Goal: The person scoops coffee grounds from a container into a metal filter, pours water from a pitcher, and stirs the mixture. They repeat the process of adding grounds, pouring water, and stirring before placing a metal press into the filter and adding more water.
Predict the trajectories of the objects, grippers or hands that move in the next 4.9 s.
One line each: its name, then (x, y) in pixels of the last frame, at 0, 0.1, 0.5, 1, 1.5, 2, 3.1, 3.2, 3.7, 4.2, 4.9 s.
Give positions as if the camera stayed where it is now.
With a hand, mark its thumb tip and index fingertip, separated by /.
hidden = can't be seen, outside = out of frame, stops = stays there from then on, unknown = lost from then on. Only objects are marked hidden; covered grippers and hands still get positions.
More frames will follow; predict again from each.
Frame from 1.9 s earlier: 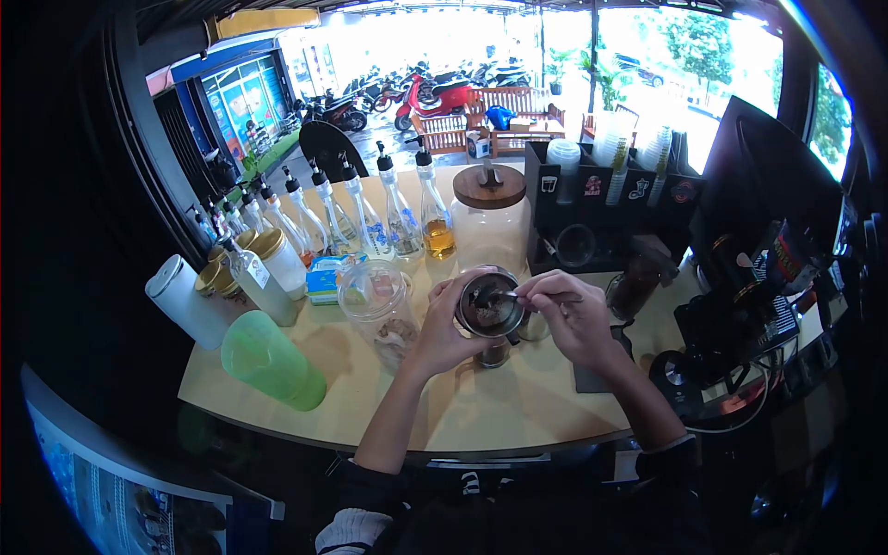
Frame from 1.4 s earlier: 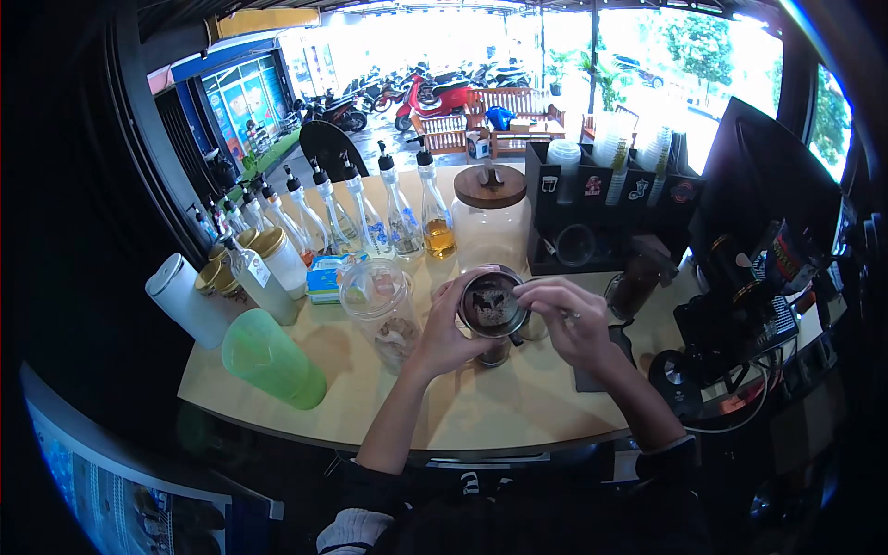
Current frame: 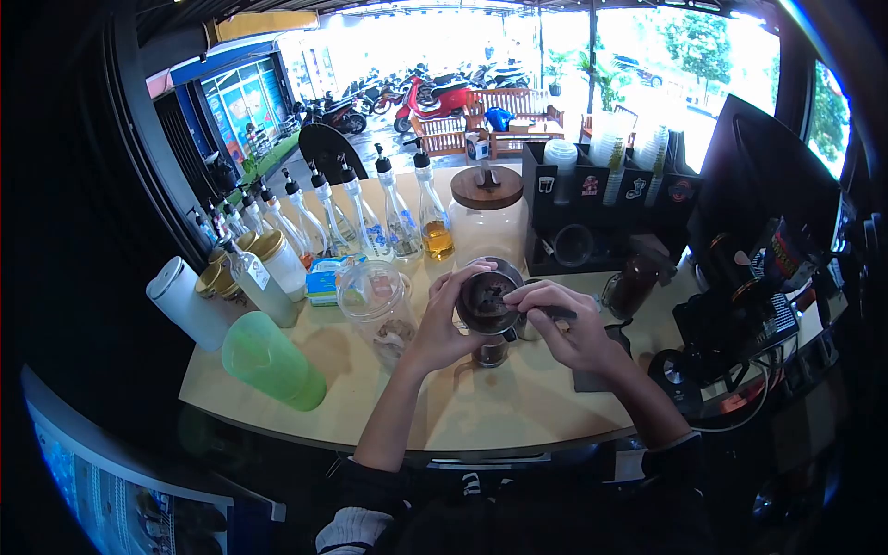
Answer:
metal spoon: (531, 309) (528, 311) (526, 297) (519, 286) (523, 296) (528, 289) (590, 304) (579, 328) (537, 375) stops
stainless steel pitcher: (530, 314) (530, 314) (530, 314) (530, 314) (530, 314) (530, 314) (530, 314) (530, 314) (530, 314) (530, 314) (553, 284)
left hand: (499, 333)/(486, 264) (499, 333)/(487, 265) (497, 337)/(487, 268) (495, 336)/(491, 269) (496, 329)/(480, 268) (493, 328)/(484, 269) (509, 310)/(479, 254) (507, 308)/(477, 253) (506, 306)/(474, 257) (504, 310)/(470, 260) (499, 312)/(464, 262)
right hand: (525, 312)/(517, 304) (529, 307)/(517, 300) (531, 290)/(516, 291) (525, 277)/(513, 281) (523, 290)/(511, 289) (532, 282)/(520, 286) (612, 300)/(600, 302) (591, 330)/(585, 330) (540, 407)/(537, 388) (555, 354)/(558, 328) (576, 275)/(579, 279)

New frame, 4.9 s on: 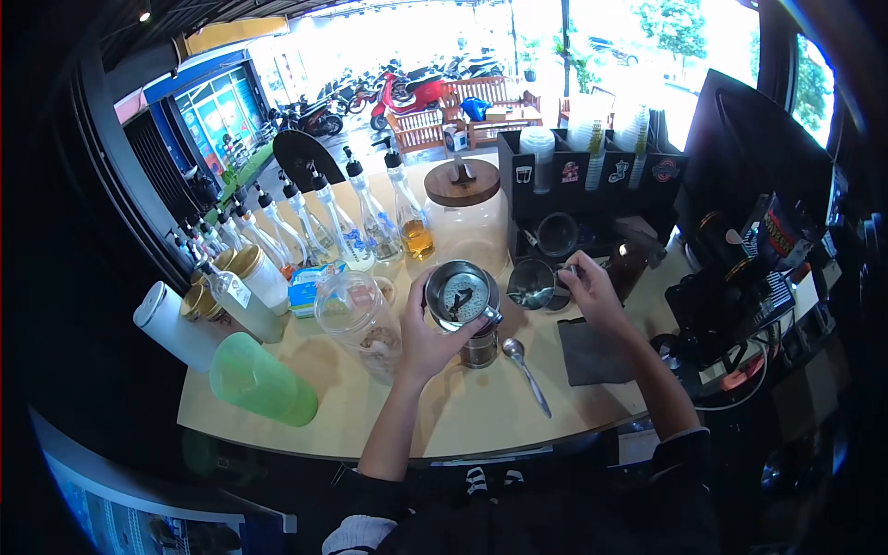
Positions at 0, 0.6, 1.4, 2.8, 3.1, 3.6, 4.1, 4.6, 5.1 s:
stainless steel pitcher: (536, 284) (501, 241) (473, 248) (497, 250) (496, 249) (504, 244) (503, 246) (497, 251) (473, 258)
left hand: (482, 315)/(441, 265) (494, 320)/(454, 268) (492, 322)/(454, 268) (493, 320)/(459, 262) (492, 322)/(460, 260) (490, 323)/(459, 262) (489, 326)/(459, 264) (486, 315)/(449, 259) (490, 315)/(446, 263)
right hand: (561, 268)/(565, 271) (520, 213)/(536, 208) (483, 234)/(500, 215) (501, 235)/(520, 217) (502, 235)/(519, 215) (508, 233)/(522, 213) (507, 234)/(522, 213) (504, 244)/(514, 221) (475, 255)/(492, 233)

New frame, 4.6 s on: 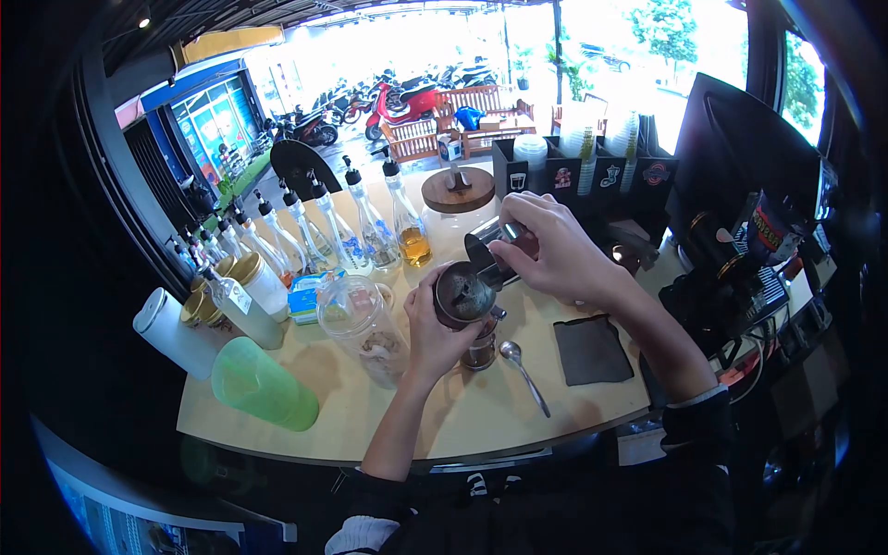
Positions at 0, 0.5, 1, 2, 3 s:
stainless steel pitcher: (494, 248) (472, 255) (502, 255) (528, 306) (523, 310)
left hand: (484, 316)/(448, 262) (488, 317)/(444, 266) (482, 313)/(445, 260) (484, 309)/(443, 265) (475, 354)/(428, 316)
right hand: (501, 245)/(509, 224) (473, 256)/(489, 235) (506, 240)/(523, 231) (547, 286)/(556, 295) (546, 296)/(547, 300)

